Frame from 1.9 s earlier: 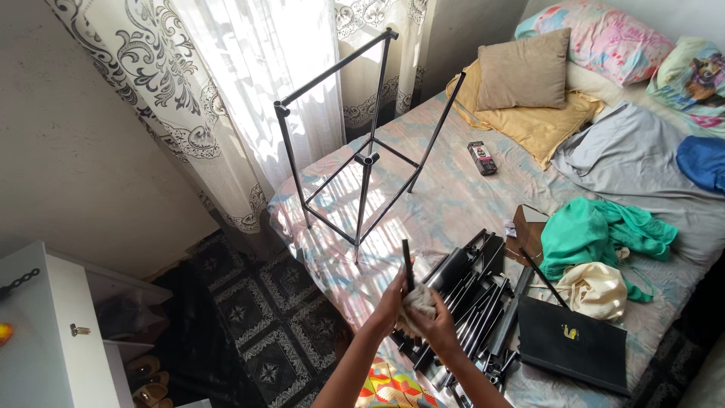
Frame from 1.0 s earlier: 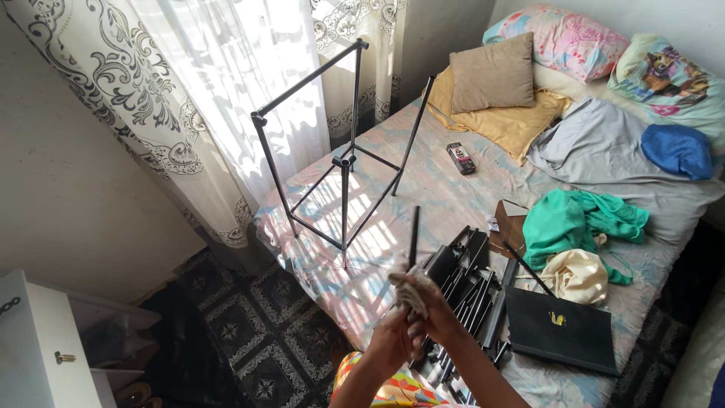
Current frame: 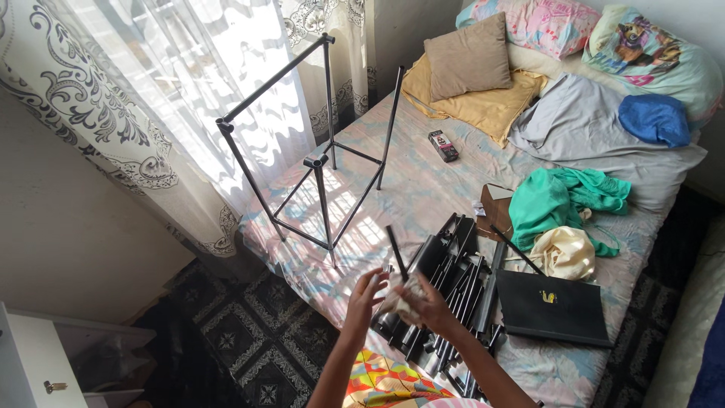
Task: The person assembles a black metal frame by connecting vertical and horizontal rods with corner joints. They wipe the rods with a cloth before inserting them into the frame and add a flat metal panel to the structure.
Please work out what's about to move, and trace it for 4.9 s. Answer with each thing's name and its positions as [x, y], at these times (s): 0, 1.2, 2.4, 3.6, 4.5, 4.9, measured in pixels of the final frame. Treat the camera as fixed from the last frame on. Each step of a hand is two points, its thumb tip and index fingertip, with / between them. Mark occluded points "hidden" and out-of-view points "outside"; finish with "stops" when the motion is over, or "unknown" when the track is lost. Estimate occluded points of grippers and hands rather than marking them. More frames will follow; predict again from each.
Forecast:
black metal rack frame: [317, 153] [317, 153] [304, 155] stops
short black metal rod: [401, 264] [346, 290] [264, 151] [257, 148] [253, 148] [274, 158]
small off-white wiping cloth: [406, 299] [410, 315] hidden [425, 303] stops
left hand: [375, 277]/[384, 271] [301, 275]/[318, 264] [236, 170]/[229, 161] [226, 140]/[228, 129] [221, 140]/[223, 131] [271, 163]/[276, 163]
right hand: [401, 288]/[398, 281] [409, 330]/[409, 315] [285, 160]/[284, 147] [282, 167]/[275, 154] [266, 159]/[263, 146] [320, 131]/[314, 137]

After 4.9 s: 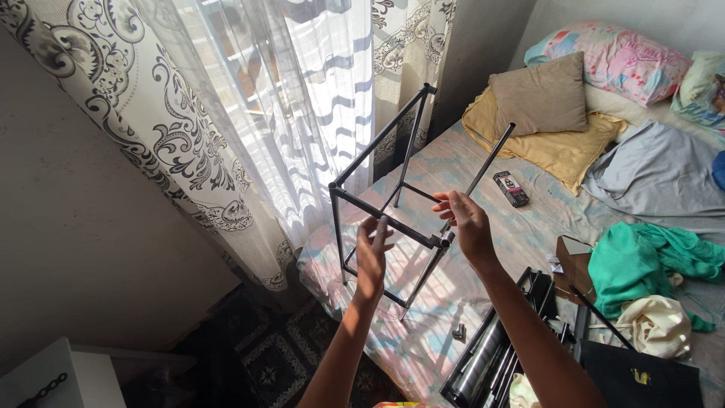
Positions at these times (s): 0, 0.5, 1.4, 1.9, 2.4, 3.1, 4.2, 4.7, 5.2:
short black metal rod: [384, 218] [390, 215] [392, 222] [390, 223] [391, 226] [385, 224] [333, 193] [337, 165] [327, 168]
left hand: [383, 224]/[380, 220] [414, 222]/[421, 223] [411, 226]/[412, 224] [315, 148]/[345, 143] [346, 150]/[361, 148] [431, 301]/[414, 276] [358, 282]/[360, 273] [348, 265]/[349, 256] [350, 268]/[345, 263]
right hand: [450, 198]/[433, 200] [452, 229]/[447, 239] [450, 222]/[445, 244] [465, 204]/[438, 224] [460, 203]/[432, 219] [455, 242]/[437, 247] [519, 202]/[518, 197] [519, 211]/[517, 209] [512, 261]/[516, 254]

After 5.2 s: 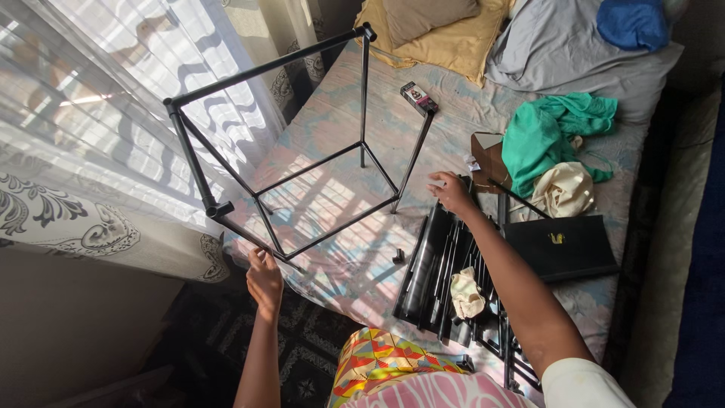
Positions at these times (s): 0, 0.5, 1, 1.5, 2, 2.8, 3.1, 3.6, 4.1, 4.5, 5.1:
black metal rack frame: [308, 164] [293, 151] stops
short black metal rod: [193, 159] [173, 146] stops
small off-white wiping cloth: [467, 292] [467, 292] [467, 292] [467, 292] [467, 292] [449, 289] [445, 293] [465, 295] [449, 295] [440, 299] [452, 309]
black plastic corner joint: hidden hidden hidden [514, 291] [497, 281] [411, 321] [431, 311] hidden hidden hidden [461, 329]
left hand: [267, 253]/[260, 249] [415, 369]/[401, 376] [396, 329]/[387, 320] [419, 341]/[412, 329] [418, 351]/[413, 340] [406, 311]/[416, 317] [427, 300]/[428, 295] [453, 301]/[471, 296] [446, 325]/[449, 301] [461, 326]/[445, 298] [473, 333]/[465, 318]
right hand: [427, 186]/[430, 177] [508, 290]/[506, 276] [493, 312]/[491, 305] [508, 293]/[512, 277] [498, 272]/[496, 271] [452, 288]/[458, 290] [483, 297]/[475, 292] [478, 328]/[475, 311] [460, 316]/[455, 311] [466, 318]/[460, 301] [480, 312]/[473, 309]

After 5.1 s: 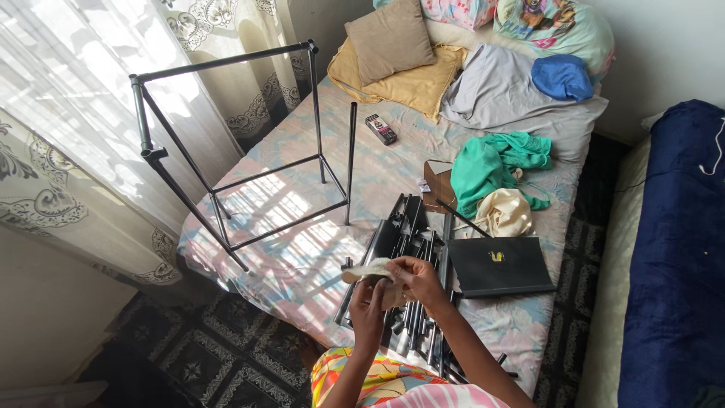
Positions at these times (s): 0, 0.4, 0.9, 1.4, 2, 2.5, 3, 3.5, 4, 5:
small off-white wiping cloth: [377, 279] [387, 286] [385, 274] [387, 280] [374, 278] [376, 273] [371, 279] [397, 279] [389, 288] [384, 287]
left hand: [381, 283]/[379, 275] [375, 280]/[394, 284] [385, 291]/[379, 281] [377, 284]/[365, 266] [368, 282]/[380, 272] [364, 277]/[373, 269] [380, 296]/[377, 277] [378, 288]/[357, 269] [368, 284]/[368, 268] [373, 279]/[381, 279]
right hand: [391, 269]/[388, 270] [393, 277]/[387, 267] [390, 265]/[388, 263] [391, 263]/[385, 263] [384, 292]/[378, 276] [394, 275]/[385, 268] [377, 287]/[375, 280] [409, 254]/[405, 255] [389, 275]/[388, 269] [386, 289]/[382, 269]

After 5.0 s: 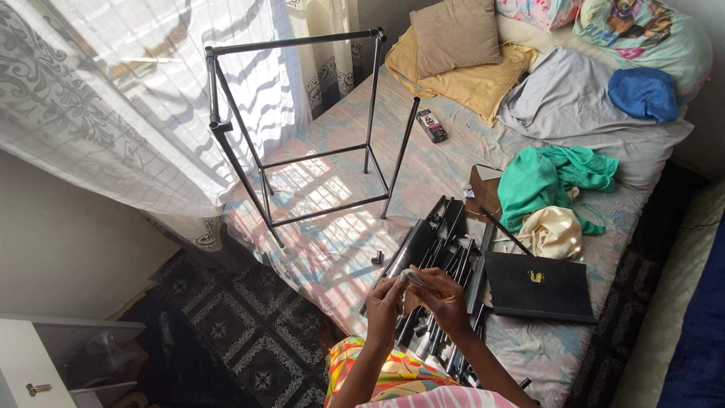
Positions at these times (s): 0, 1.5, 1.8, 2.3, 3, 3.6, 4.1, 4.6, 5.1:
small off-white wiping cloth: [412, 288] [408, 298] [418, 332] [406, 309] [416, 283] [416, 293] [402, 294] [416, 289] [409, 279]
black plastic corner joint: hidden [396, 289] [396, 288] [392, 282] [390, 269] [386, 270] [387, 272] [397, 277] [394, 263]
left hand: [402, 278]/[411, 279] [379, 272]/[378, 249] [394, 298]/[390, 251] [379, 272]/[377, 240] [382, 277]/[385, 257] [374, 276]/[383, 261] [374, 275]/[383, 259] [391, 288]/[393, 270] [390, 272]/[386, 258]
right hand: [414, 290]/[413, 269] [411, 297]/[412, 291] [414, 290]/[409, 289] [410, 287]/[403, 284] [418, 269]/[412, 261] [409, 279]/[405, 271] [407, 283]/[404, 274] [414, 265]/[421, 257] [415, 272]/[415, 258]

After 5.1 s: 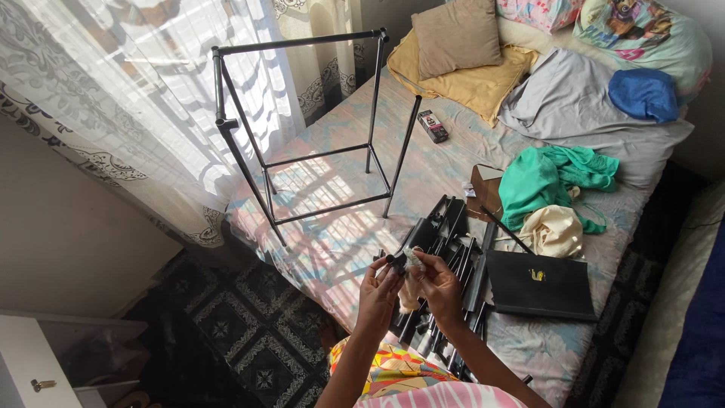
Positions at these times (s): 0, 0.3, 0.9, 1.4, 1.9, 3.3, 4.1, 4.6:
small off-white wiping cloth: [411, 280] [413, 275] [412, 302] stops
black plastic corner joint: [397, 263] [393, 262] [411, 274] [443, 159] [421, 106] [411, 123] [406, 130] [410, 134]
left hand: [392, 271]/[388, 258] [390, 272]/[384, 253] [411, 283]/[391, 252] [372, 295]/[356, 268] [360, 279]/[345, 263] [410, 142]/[408, 136] stops
right hand: [417, 272]/[417, 258] [427, 272]/[421, 262] [413, 288]/[409, 265] [437, 168]/[441, 152] [423, 111]/[419, 95] [414, 112]/[411, 113] [411, 117]/[405, 120] [393, 89]/[400, 109]

